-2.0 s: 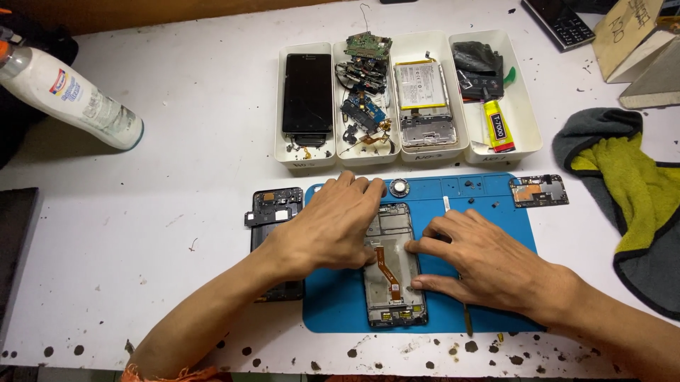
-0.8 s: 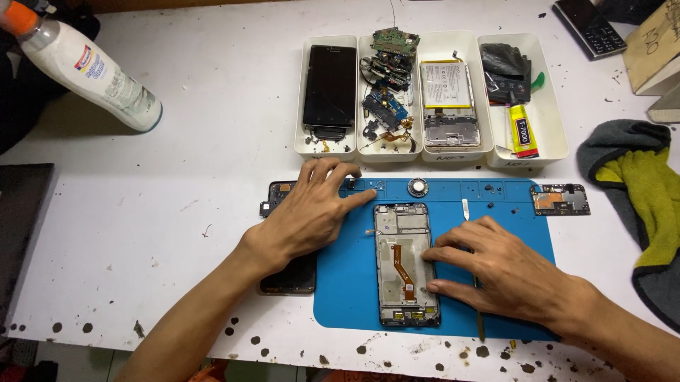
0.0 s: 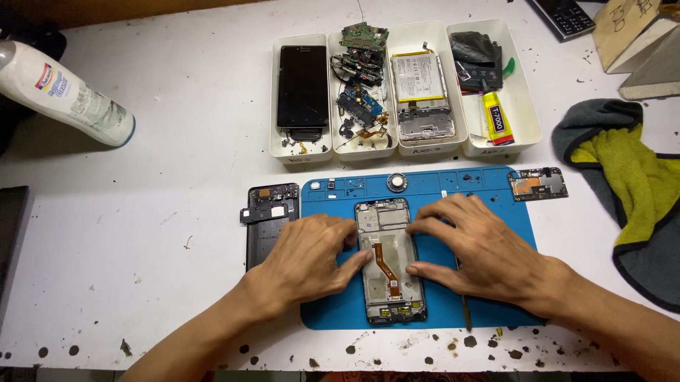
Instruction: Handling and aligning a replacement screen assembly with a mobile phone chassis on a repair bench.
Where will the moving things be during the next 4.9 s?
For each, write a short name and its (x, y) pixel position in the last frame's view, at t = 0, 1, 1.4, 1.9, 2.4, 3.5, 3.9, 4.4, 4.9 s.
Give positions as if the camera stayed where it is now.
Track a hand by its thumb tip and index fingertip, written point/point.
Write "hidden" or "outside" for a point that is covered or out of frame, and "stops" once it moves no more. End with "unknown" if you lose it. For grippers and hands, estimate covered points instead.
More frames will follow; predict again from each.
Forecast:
phone chassis with screen and orange flex cable: (390, 261) (393, 263) (395, 264) (397, 265) (396, 264) (404, 272) stops
left hand: (370, 255)/(346, 247) (364, 255)/(356, 254) (367, 240)/(358, 233) (370, 235)/(374, 219) (375, 226)/(376, 222) (385, 228)/(389, 223) (390, 230)/(394, 227) (392, 228)/(394, 225) (386, 208)/(398, 222)
right hand: (409, 272)/(408, 231) (416, 230)/(419, 167) (428, 234)/(423, 175) (425, 230)/(412, 192) (422, 219)/(407, 205) (417, 228)/(409, 221) (413, 228)/(404, 222) (424, 210)/(408, 221) (419, 205)/(402, 217)

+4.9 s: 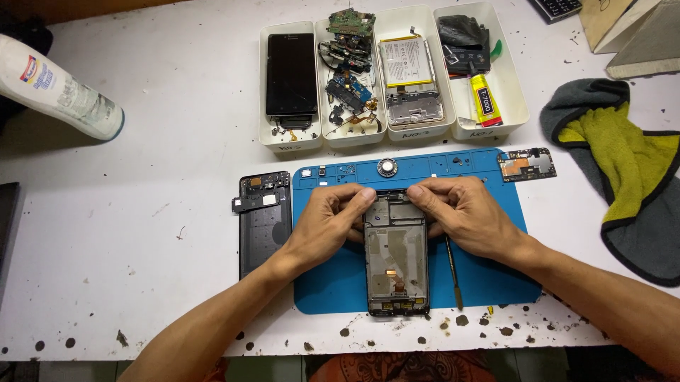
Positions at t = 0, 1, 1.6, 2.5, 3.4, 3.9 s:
phone chassis with screen and orange flex cable: (396, 253) (398, 219) (396, 213) (395, 197) (394, 190) (401, 200)
left hand: (375, 189)/(388, 203) (378, 200)/(387, 211) (378, 199)/(385, 210) (382, 206)/(376, 229) (389, 237)/(398, 224) (396, 248)/(402, 232)
right hand: (408, 184)/(392, 198) (411, 196)/(394, 204) (413, 200)/(396, 218) (409, 209)/(406, 239) (406, 232)/(394, 228) (411, 216)/(409, 234)

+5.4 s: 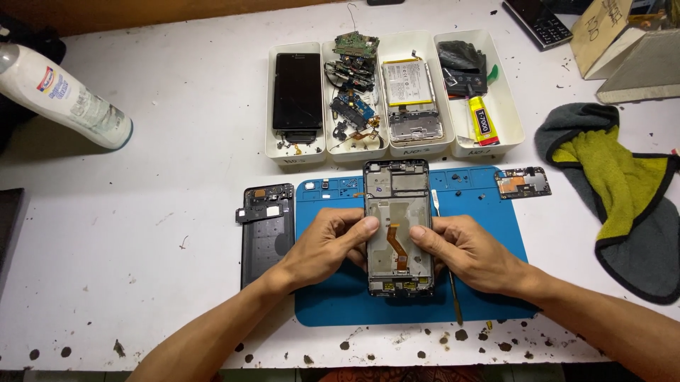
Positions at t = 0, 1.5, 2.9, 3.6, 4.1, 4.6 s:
left hand: (380, 218)/(378, 245) (365, 213)/(386, 215) (385, 237)/(391, 219) (395, 245)/(390, 217) (380, 227)/(373, 192) (383, 228)/(385, 210)
right hand: (409, 227)/(406, 259) (431, 214)/(429, 174) (398, 284)/(398, 212) (407, 273)/(397, 209) (417, 252)/(404, 215) (420, 236)/(406, 215)

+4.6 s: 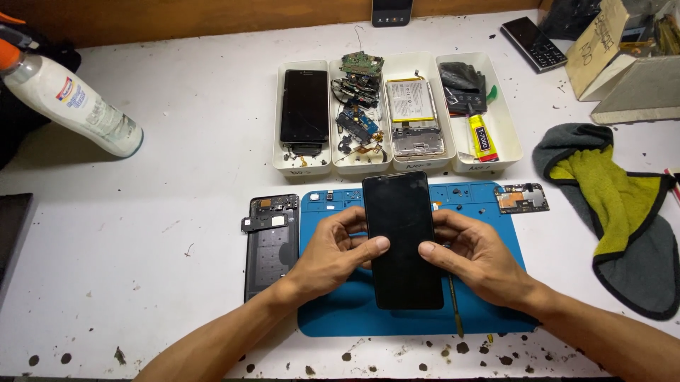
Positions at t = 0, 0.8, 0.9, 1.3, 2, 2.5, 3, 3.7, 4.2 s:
phone chassis with screen and orange flex cable: (403, 242) (396, 254) (395, 254) (389, 247) (396, 268) stops
left hand: (388, 239)/(389, 222) (388, 243)/(378, 205) (381, 239)/(391, 217) (377, 234)/(386, 214) (383, 263)/(377, 202) (378, 248)/(376, 208) (377, 241)/(375, 210) (372, 301)/(379, 211) (366, 295)/(369, 213)
right hand: (424, 248)/(410, 228) (417, 276)/(398, 232) (414, 280)/(393, 230) (406, 288)/(393, 249) (418, 259)/(411, 203) (417, 260)/(409, 211) (421, 248)/(414, 213) (461, 285)/(442, 221) (469, 301)/(455, 240)

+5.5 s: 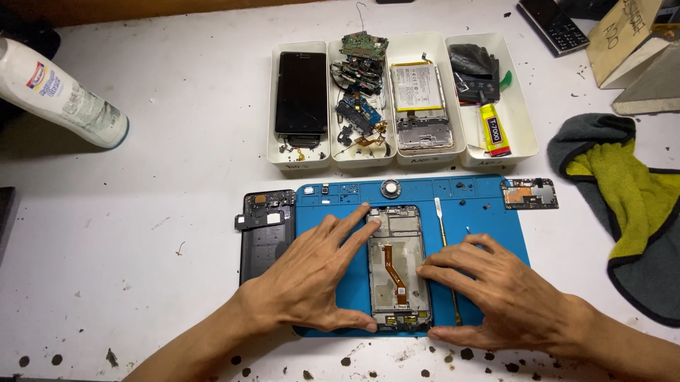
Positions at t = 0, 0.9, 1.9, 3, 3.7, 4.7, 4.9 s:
left hand: (375, 332)/(379, 221) (376, 332)/(383, 224) (379, 331)/(382, 225) (376, 315)/(379, 258) (364, 298)/(379, 267) (356, 290)/(374, 259) (357, 289)/(376, 255)
right hand: (427, 336)/(418, 272) (428, 334)/(421, 284) (431, 331)/(421, 282) (434, 322)/(425, 279) (435, 322)/(425, 275) (441, 322)/(425, 263) (442, 320)/(425, 260)

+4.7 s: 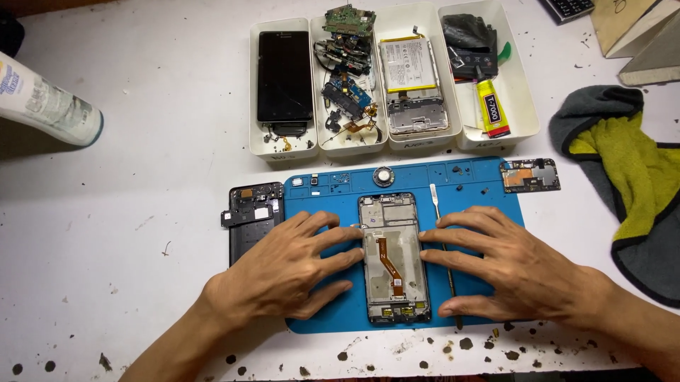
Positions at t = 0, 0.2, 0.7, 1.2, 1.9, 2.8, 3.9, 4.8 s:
left hand: (349, 286)/(367, 252) (350, 285)/(369, 248) (350, 281)/(368, 244) (350, 283)/(373, 238) (369, 292)/(368, 239) (368, 296)/(367, 236) (373, 321)/(368, 230) (375, 320)/(367, 232)
right hand: (438, 314)/(421, 255) (440, 312)/(420, 251) (439, 307)/(420, 246) (443, 305)/(420, 248) (429, 307)/(415, 240) (429, 316)/(417, 239) (428, 323)/(416, 235) (428, 322)/(415, 231)

